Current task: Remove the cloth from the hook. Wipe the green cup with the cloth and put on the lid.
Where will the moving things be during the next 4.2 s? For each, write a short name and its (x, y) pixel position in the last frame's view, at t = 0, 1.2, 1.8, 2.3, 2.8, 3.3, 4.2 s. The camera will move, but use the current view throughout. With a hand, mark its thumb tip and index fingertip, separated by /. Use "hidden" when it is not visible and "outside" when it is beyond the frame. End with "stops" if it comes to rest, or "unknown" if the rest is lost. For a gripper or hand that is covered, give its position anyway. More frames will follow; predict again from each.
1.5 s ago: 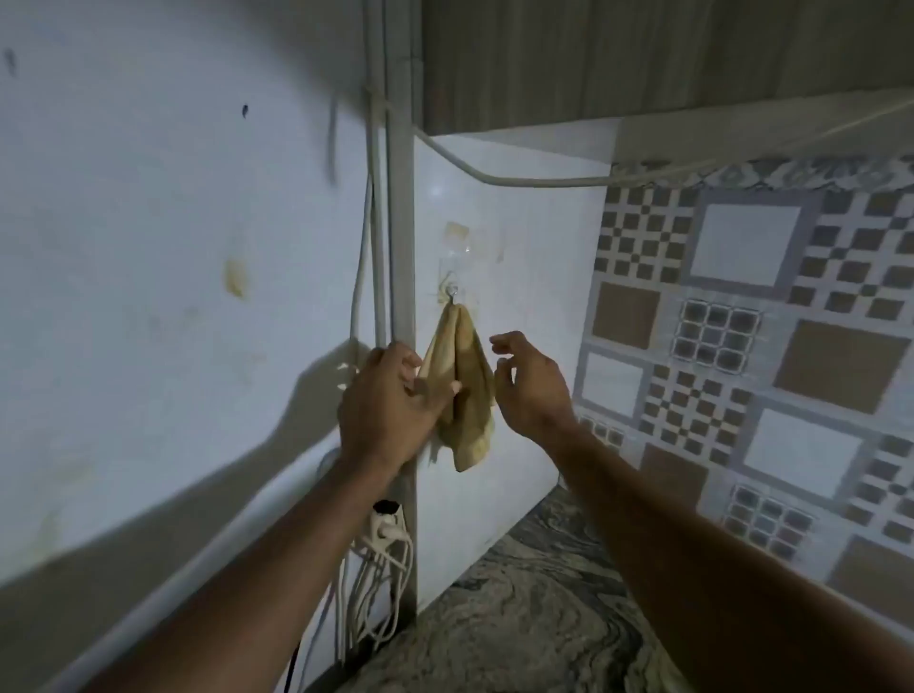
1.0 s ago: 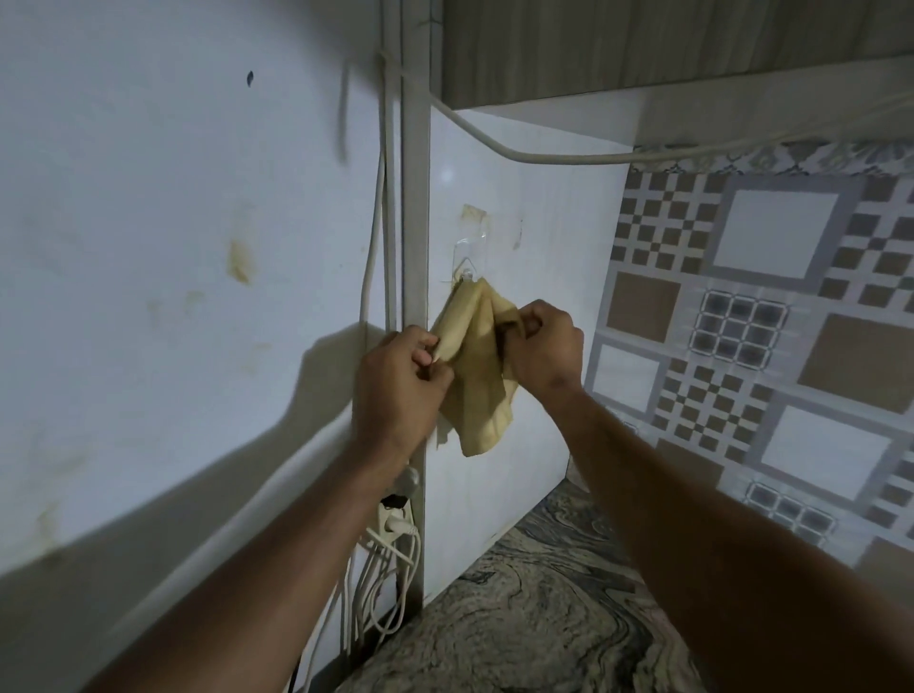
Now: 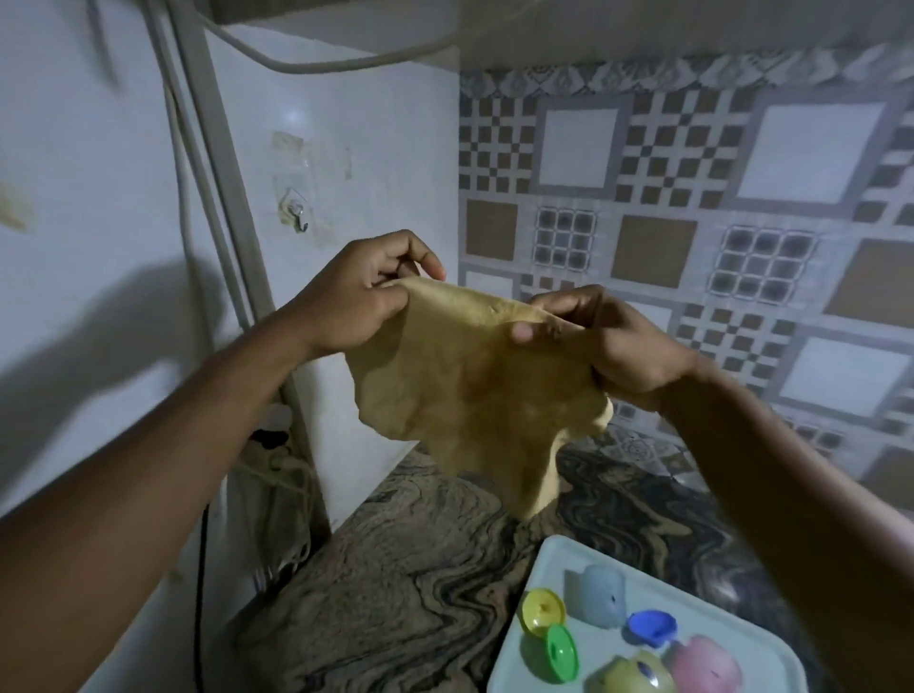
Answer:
yellow cloth: (483, 386) (711, 494) (731, 550) (695, 554) (652, 553) (653, 653) outside
left hand: (395, 295)/(436, 287) (592, 473)/(605, 513) (632, 525)/(631, 523) (590, 515)/(579, 506) (572, 499)/(590, 478) (648, 567)/(649, 567) outside
right hand: (519, 332)/(515, 344) (721, 398)/(714, 401) (811, 462)/(806, 472) (775, 494)/(775, 507) (658, 473)/(674, 486) (690, 541)/(679, 533) outside

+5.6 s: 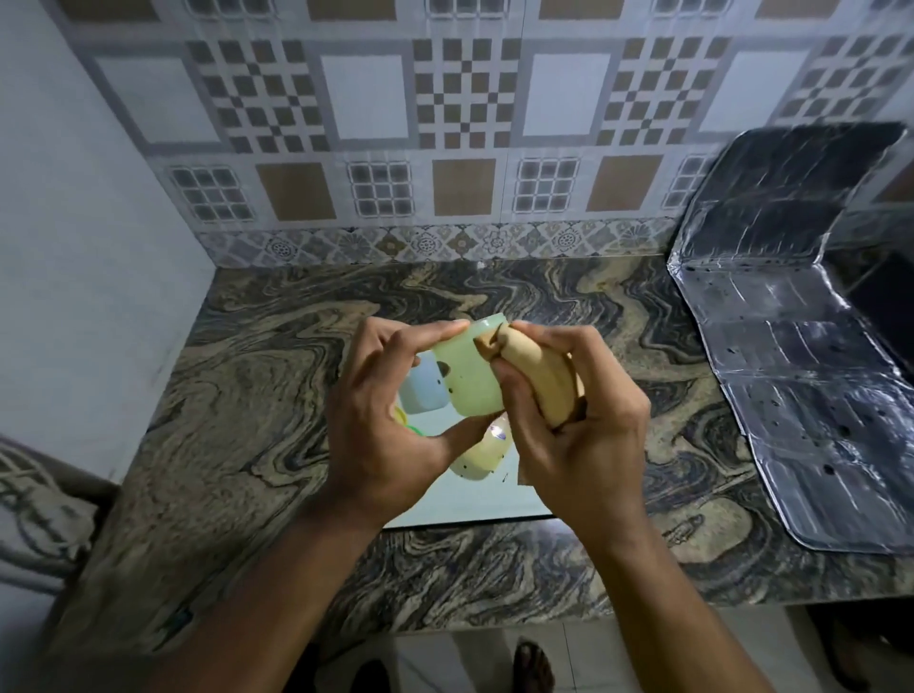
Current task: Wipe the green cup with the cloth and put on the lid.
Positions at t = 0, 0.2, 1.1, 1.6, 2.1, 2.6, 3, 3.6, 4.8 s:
yellow cloth: (543, 381) (572, 354) (546, 349) (527, 393) (540, 376) (562, 325) (549, 368) (535, 331) (512, 389)
pale green cup: (473, 367) (501, 384) (469, 332) (456, 319) (460, 315) (473, 334) (460, 311) (461, 354) (455, 310)
left hand: (497, 404)/(454, 324) (508, 429)/(452, 347) (485, 371)/(427, 309) (479, 369)/(401, 296) (476, 360)/(411, 275) (485, 377)/(421, 303) (486, 356)/(416, 276) (486, 389)/(430, 316) (475, 361)/(406, 291)
right hand: (511, 363)/(529, 342) (541, 323)/(557, 311) (507, 337)/(524, 300) (541, 346)/(558, 315) (524, 343)/(547, 310) (528, 291)/(538, 265) (535, 335)/(556, 298) (502, 295)/(510, 282) (524, 342)/(552, 307)

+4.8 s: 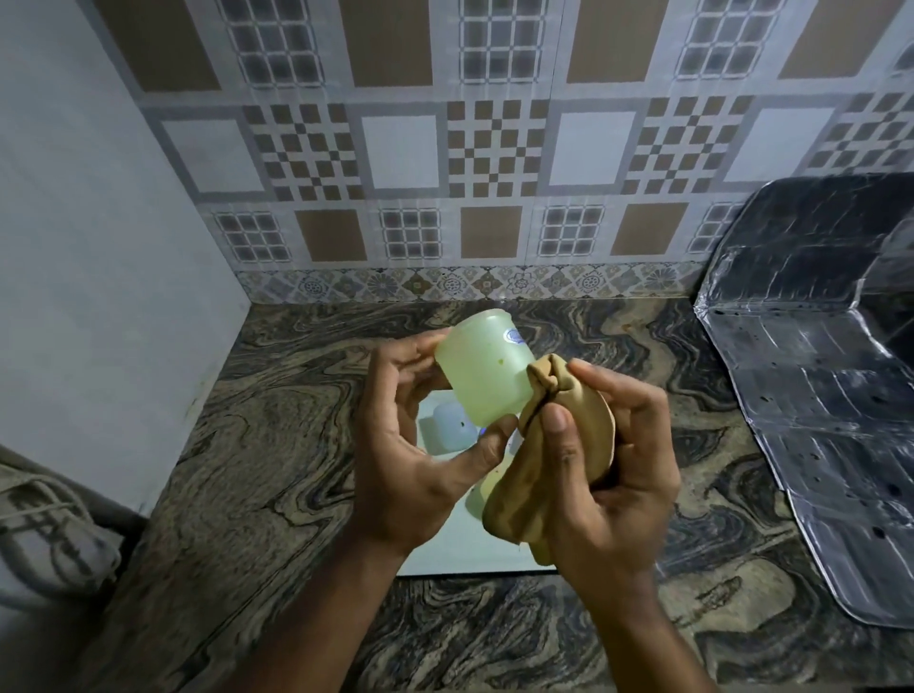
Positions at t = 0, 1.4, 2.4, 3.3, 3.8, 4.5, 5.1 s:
yellow cloth: (546, 454) (553, 435) (553, 447) (553, 448) (547, 451) (527, 430) (546, 460)
pale green cup: (487, 366) (478, 379) (486, 373) (486, 391) (487, 407) (448, 395) (488, 426)
left hand: (507, 420)/(440, 348) (501, 418)/(448, 348) (497, 424)/(435, 335) (494, 434)/(446, 351) (496, 419)/(460, 357) (442, 381)/(487, 364) (506, 461)/(464, 357)
right hand: (557, 405)/(587, 374) (532, 401)/(548, 367) (556, 406)/(574, 371) (554, 402)/(572, 365) (541, 369)/(544, 348) (514, 390)/(530, 358) (550, 384)/(550, 357)

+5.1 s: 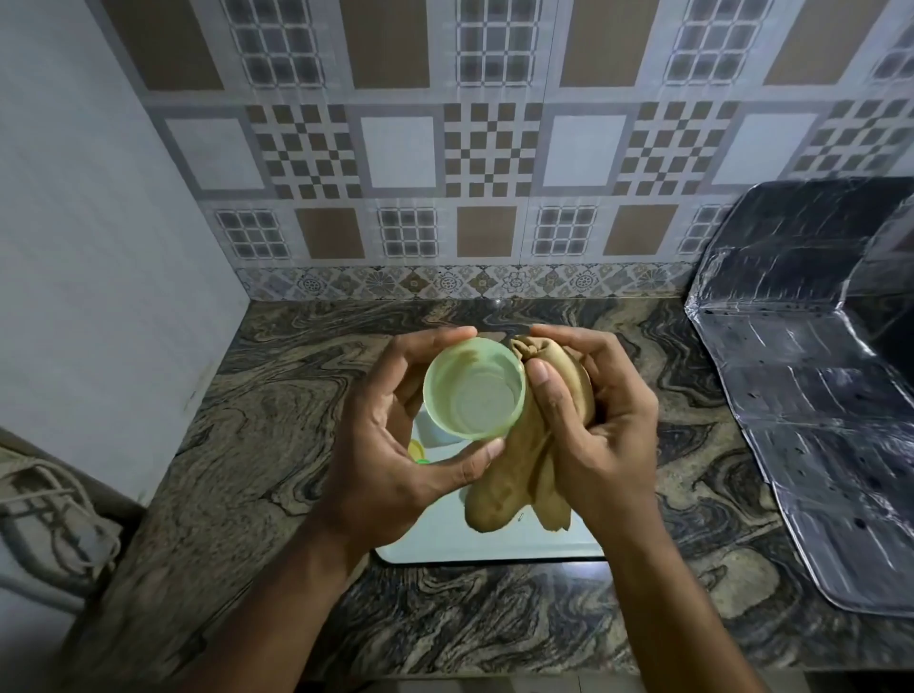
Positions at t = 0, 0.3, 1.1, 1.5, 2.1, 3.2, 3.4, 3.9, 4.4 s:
yellow cloth: (533, 439) (528, 451) (493, 439) (470, 486) (525, 517) (496, 493) (501, 494) (522, 444) (493, 482)
pale green cup: (474, 389) (451, 388) (292, 415) (296, 530) (319, 535) stops
bright green lid: (425, 481) (425, 481) (425, 481) (425, 481) (424, 482) (462, 428) (462, 444) (459, 470) (450, 436)
left hand: (495, 440)/(457, 341) (469, 427)/(438, 335) (355, 406)/(346, 380) (363, 539)/(329, 492) (400, 510)/(417, 479) (433, 444)/(448, 427) (444, 448)/(450, 434) (435, 469)/(444, 459) (421, 442)/(436, 428)
right hand: (537, 366)/(538, 342) (510, 371)/(503, 352) (496, 371)/(504, 353) (463, 425)/(469, 406) (522, 462)/(527, 442) (502, 452)/(517, 423) (502, 442)/(511, 416) (518, 380)/(519, 361) (490, 443)/(492, 411)

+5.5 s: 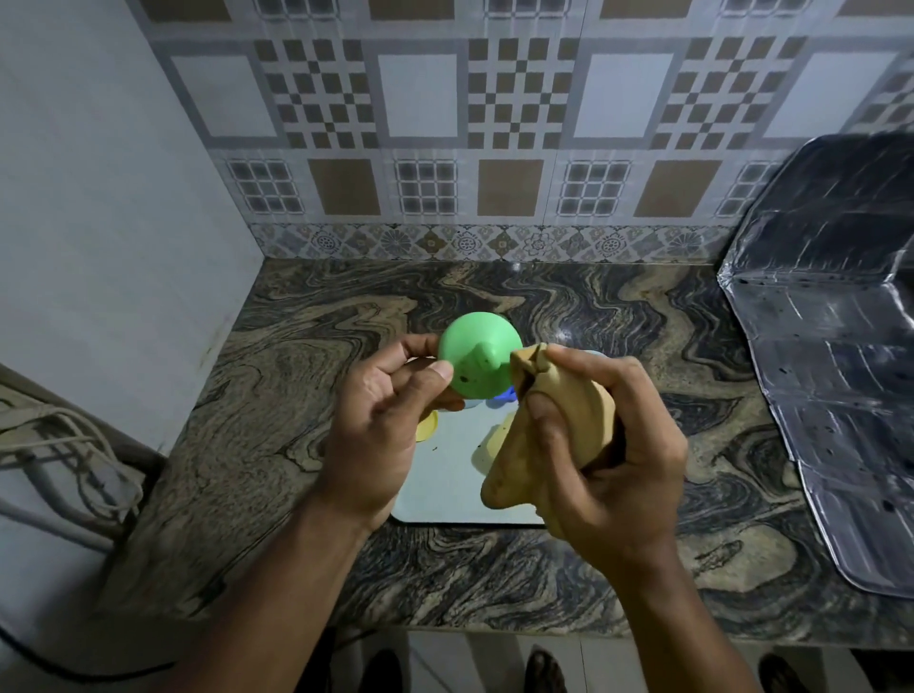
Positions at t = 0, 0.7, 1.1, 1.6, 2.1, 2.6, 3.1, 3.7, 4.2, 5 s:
yellow cloth: (547, 429) (559, 410) (530, 425) (532, 420) (519, 427) (525, 395) (529, 427) (527, 396) (531, 420) (535, 405)
bright green lid: (480, 354) (460, 392) (485, 351) (480, 370) (449, 372) (440, 350) (439, 340) (469, 388) (467, 399) (464, 381)
left hand: (446, 367)/(458, 354) (430, 381)/(450, 371) (480, 385)/(485, 346) (478, 390)/(478, 362) (438, 377)/(451, 344) (455, 373)/(441, 350) (437, 366)/(439, 339) (462, 392)/(474, 365) (471, 400)/(480, 380) (470, 395)/(479, 357)
right hand: (545, 400)/(554, 363) (544, 350)/(540, 312) (544, 354)/(547, 326) (530, 373)/(525, 337) (518, 365)/(521, 329) (515, 375)/(524, 324) (529, 392)/(541, 351) (522, 342)/(511, 316) (521, 388)/(516, 347) (529, 387)/(497, 356)

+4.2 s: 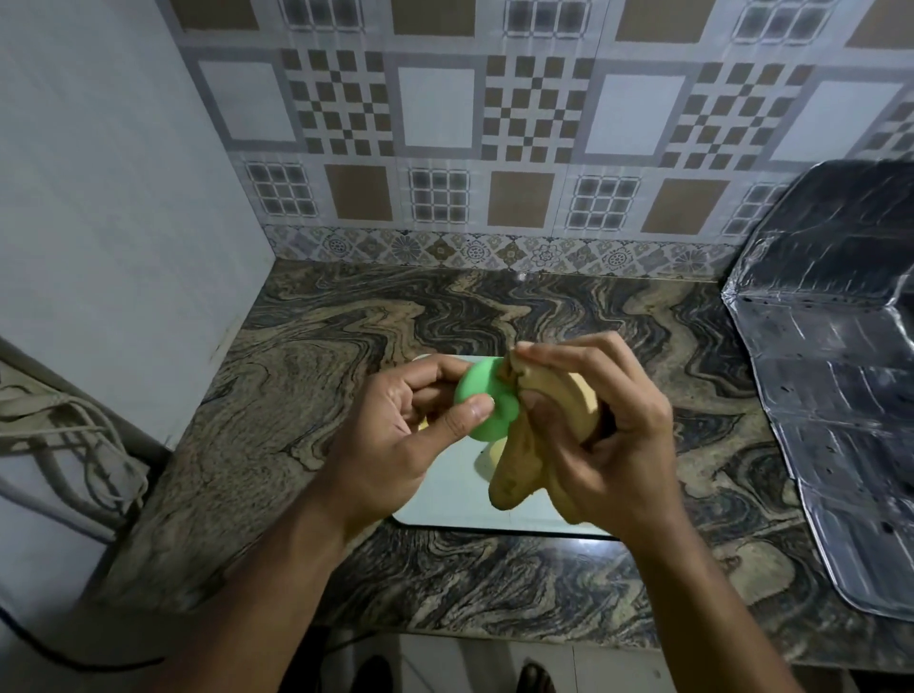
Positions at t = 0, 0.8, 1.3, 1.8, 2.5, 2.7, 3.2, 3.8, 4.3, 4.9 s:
yellow cloth: (540, 426) (544, 411) (541, 423) (523, 443) (535, 447) (525, 449) (512, 455) (507, 449) (509, 453) (515, 445)
bright green lid: (487, 399) (484, 381) (492, 399) (458, 370) (478, 382) (480, 381) (468, 388) (455, 375) stops
left hand: (483, 404)/(492, 385) (481, 399)/(491, 362) (485, 411)/(493, 373) (460, 384)/(450, 371) (448, 379)/(448, 355) (447, 387)/(444, 371) (457, 407)/(446, 386) (451, 404)/(429, 350) (450, 407)/(433, 351) (449, 402)/(439, 350)
right hand: (531, 394)/(527, 354) (539, 394)/(508, 362) (536, 365)/(524, 329) (537, 382)/(538, 353) (532, 376)/(533, 352) (531, 372)/(536, 354) (520, 379)/(523, 364) (493, 398)/(502, 369) (496, 401)/(505, 371) (514, 371)/(519, 349)

